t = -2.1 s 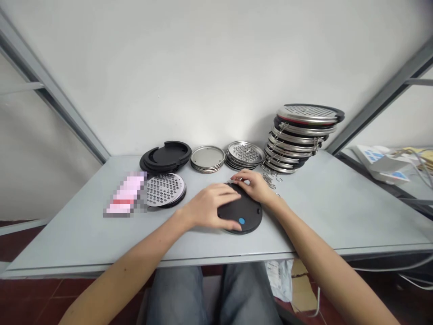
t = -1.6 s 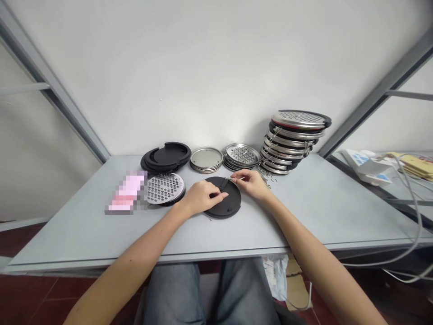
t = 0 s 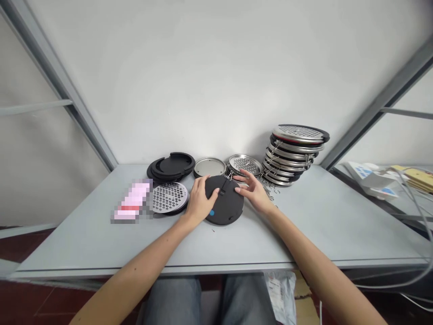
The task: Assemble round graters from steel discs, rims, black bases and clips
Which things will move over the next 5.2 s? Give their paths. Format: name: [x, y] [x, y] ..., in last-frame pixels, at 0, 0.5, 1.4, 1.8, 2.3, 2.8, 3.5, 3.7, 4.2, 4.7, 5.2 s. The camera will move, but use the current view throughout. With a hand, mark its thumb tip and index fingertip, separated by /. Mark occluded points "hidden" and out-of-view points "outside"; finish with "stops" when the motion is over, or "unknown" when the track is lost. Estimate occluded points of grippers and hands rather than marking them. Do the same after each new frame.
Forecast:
round steel grater with black base: [223, 200] [233, 185] [235, 193] [250, 195] [331, 214] [324, 210] [313, 203] stops
left hand: [216, 189]/[211, 176] [217, 189]/[211, 171] [218, 195]/[228, 193] [216, 193]/[216, 172] [224, 204]/[226, 191] [223, 204]/[225, 195] [224, 205]/[226, 199] stops
right hand: [236, 189]/[236, 172] [244, 190]/[242, 178] [245, 182]/[238, 178] [263, 184]/[255, 173] [337, 194]/[322, 194] unknown

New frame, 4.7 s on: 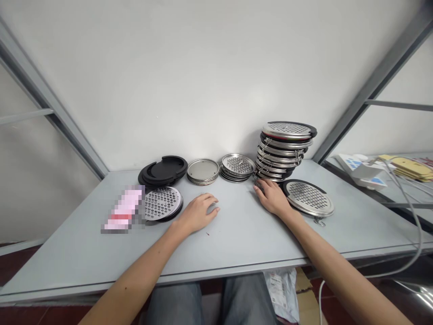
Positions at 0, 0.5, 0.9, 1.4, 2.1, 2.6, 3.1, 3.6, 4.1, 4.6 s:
right hand: [255, 187]/[255, 181] [257, 191]/[256, 185] [266, 187]/[266, 181] [270, 189]/[268, 186] [277, 187]/[274, 183] [277, 187]/[276, 183] [276, 188]/[275, 189] [261, 190]/[257, 186] [247, 192]/[250, 182] [249, 187]/[251, 180]

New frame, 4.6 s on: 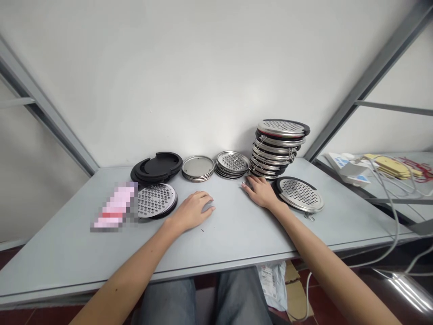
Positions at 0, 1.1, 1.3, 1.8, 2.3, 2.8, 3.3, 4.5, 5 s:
pile of small metal clips: [250, 184] [242, 189] [240, 190] [252, 192] stops
right hand: [243, 184]/[246, 177] [244, 190]/[250, 182] [237, 195]/[239, 184] [243, 187]/[236, 180] [237, 192]/[232, 189] [246, 188]/[243, 187] [244, 189]/[241, 185] [215, 192]/[209, 192] [214, 193]/[209, 189]

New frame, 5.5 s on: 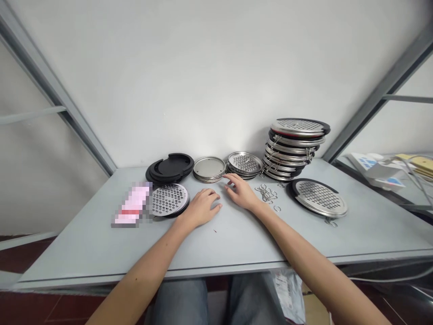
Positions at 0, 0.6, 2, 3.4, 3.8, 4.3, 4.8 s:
left hand: [222, 205]/[222, 200] [222, 207]/[223, 200] [221, 200]/[217, 184] [221, 202]/[215, 189] [221, 202]/[215, 190] [222, 202]/[217, 189] [223, 200]/[216, 185]
right hand: [227, 187]/[221, 177] [217, 176]/[212, 176] [217, 176]/[211, 176] [217, 177]/[210, 178] [218, 179]/[208, 177] stops

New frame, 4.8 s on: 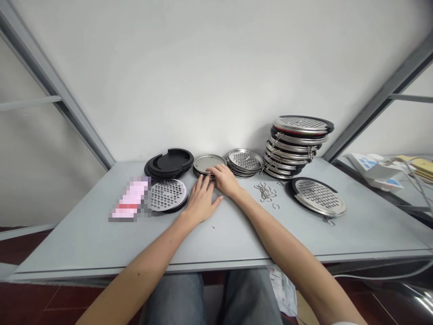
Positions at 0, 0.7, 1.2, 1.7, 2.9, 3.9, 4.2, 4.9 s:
shallow steel rim plate: [210, 163] [211, 163] [225, 177] [225, 192] [225, 196] stops
left hand: [221, 197]/[216, 181] [220, 197]/[216, 186] [217, 188]/[218, 182] [225, 205]/[226, 206] [225, 207]/[218, 187] [197, 194]/[193, 185] [176, 191]/[160, 186] [187, 196]/[171, 181]
right hand: [217, 176]/[206, 171] [220, 170]/[210, 166] [238, 189]/[228, 186] [240, 198]/[236, 200] [231, 198]/[231, 180] [234, 195]/[232, 184] stops

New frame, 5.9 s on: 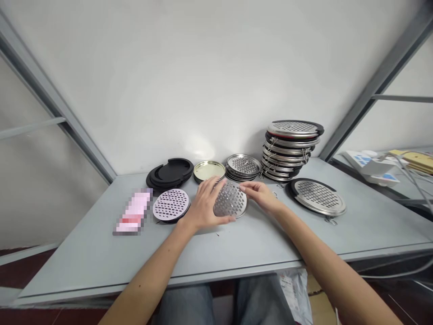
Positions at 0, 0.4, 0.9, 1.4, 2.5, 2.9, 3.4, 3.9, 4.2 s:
perforated steel disc: [229, 200] [232, 190] [240, 178] [237, 184] [229, 200] stops
left hand: [234, 218]/[225, 180] [228, 209]/[216, 179] [214, 200]/[215, 190] [216, 203]/[216, 191] [218, 206]/[218, 198] [218, 205]/[218, 200] stops
right hand: [240, 189]/[236, 188] [244, 183]/[242, 183] [255, 175]/[254, 176] [251, 178]/[250, 178] [244, 193]/[237, 190] [245, 190]/[240, 190] [241, 192]/[236, 192] [244, 194]/[234, 191] [246, 194]/[236, 188]

